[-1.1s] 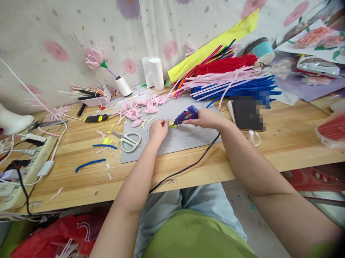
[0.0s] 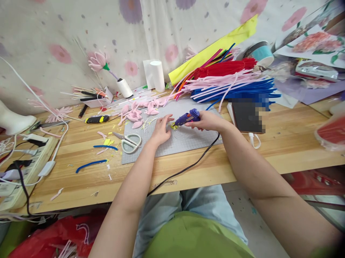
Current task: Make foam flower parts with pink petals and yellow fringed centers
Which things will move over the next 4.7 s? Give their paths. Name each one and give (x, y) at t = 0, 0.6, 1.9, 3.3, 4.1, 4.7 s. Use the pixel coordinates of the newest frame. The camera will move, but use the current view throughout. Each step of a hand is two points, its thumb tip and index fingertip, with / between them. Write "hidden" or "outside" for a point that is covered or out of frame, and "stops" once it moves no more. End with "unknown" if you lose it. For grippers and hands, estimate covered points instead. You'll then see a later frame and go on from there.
blue hot glue gun: (190, 117) (192, 117) (196, 106) stops
left hand: (167, 132)/(174, 116) (172, 129)/(173, 115) (168, 125)/(164, 116) (168, 130)/(166, 118) (170, 131)/(169, 122) (168, 130)/(166, 119)
right hand: (184, 126)/(190, 127) (186, 125)/(193, 126) (195, 120)/(204, 115) (185, 124)/(178, 118) stops

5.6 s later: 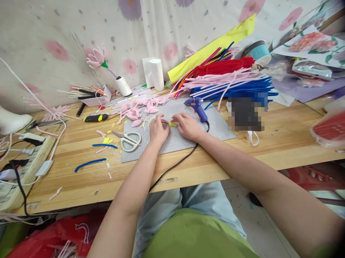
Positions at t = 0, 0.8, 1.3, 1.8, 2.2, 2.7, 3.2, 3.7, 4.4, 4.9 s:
right hand: (180, 125)/(171, 120) (181, 125)/(174, 122) (180, 126)/(173, 123) (178, 123)/(172, 120) (179, 124)/(172, 117) (182, 121)/(176, 114) (180, 117)/(179, 109) (176, 116)/(179, 118) (173, 114)/(178, 119) (171, 119)/(174, 121)

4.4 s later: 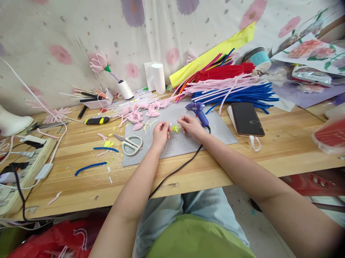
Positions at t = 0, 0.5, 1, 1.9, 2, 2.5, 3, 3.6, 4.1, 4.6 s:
left hand: (170, 120)/(169, 126) (170, 119)/(171, 126) (173, 123)/(172, 126) (175, 124)/(171, 124) (175, 124)/(171, 125) (175, 125)/(171, 124) (174, 124)/(170, 124) stops
right hand: (175, 118)/(179, 123) (172, 122)/(175, 125) (173, 121)/(177, 124) (174, 125)/(178, 119) (173, 125)/(178, 119) (174, 125)/(178, 119) (174, 126)/(178, 119) (174, 126)/(178, 119) (174, 127)/(177, 120) (176, 123)/(178, 122)

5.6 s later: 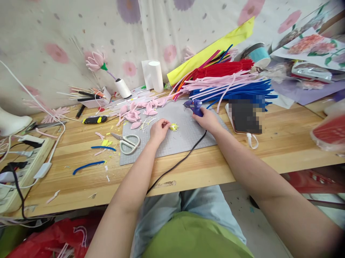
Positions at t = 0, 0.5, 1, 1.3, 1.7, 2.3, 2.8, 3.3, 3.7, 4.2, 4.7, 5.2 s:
blue hot glue gun: (195, 106) (196, 110) (195, 112) (192, 115) (190, 116) (192, 115) (193, 115) (192, 115) stops
right hand: (192, 115)/(194, 113) (195, 119)/(196, 119) (189, 119)/(196, 124) (186, 122)/(194, 126) (185, 124)/(192, 125) (187, 123)/(194, 125) (188, 123)/(196, 126) (187, 123)/(194, 123) (186, 122)/(192, 122) (187, 123)/(194, 123) (186, 123)/(192, 122) (185, 123)/(191, 122)

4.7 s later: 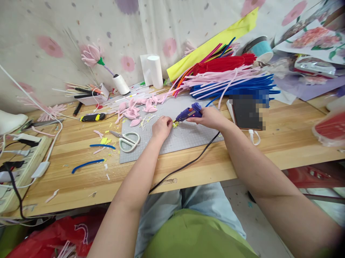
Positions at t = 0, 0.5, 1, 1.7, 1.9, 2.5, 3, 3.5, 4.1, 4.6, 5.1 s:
blue hot glue gun: (191, 112) (190, 112) (191, 111) (191, 112) (192, 111) (190, 113) (192, 111) (198, 104) stops
left hand: (171, 122)/(172, 123) (171, 122)/(172, 123) (171, 122)/(172, 123) (171, 122)/(172, 123) (171, 122)/(172, 123) (171, 122)/(172, 123) (171, 122)/(172, 123) (168, 118)/(169, 119) (164, 125)/(168, 115) (165, 128)/(166, 110) (165, 127)/(159, 105)
right hand: (186, 120)/(193, 119) (186, 120)/(192, 119) (187, 119)/(194, 119) (186, 120)/(193, 119) (187, 120)/(193, 119) (186, 122)/(193, 120) (187, 120)/(194, 119) (191, 110)/(196, 117) (192, 108)/(194, 111) (192, 108)/(195, 110) (198, 109)/(207, 106)

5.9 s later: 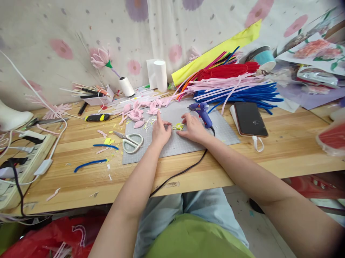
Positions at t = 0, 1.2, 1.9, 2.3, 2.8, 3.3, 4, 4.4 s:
left hand: (170, 127)/(162, 109) (164, 125)/(162, 110) (170, 130)/(169, 118) (170, 129)/(170, 118) (172, 130)/(172, 119) (168, 129)/(166, 117) stops

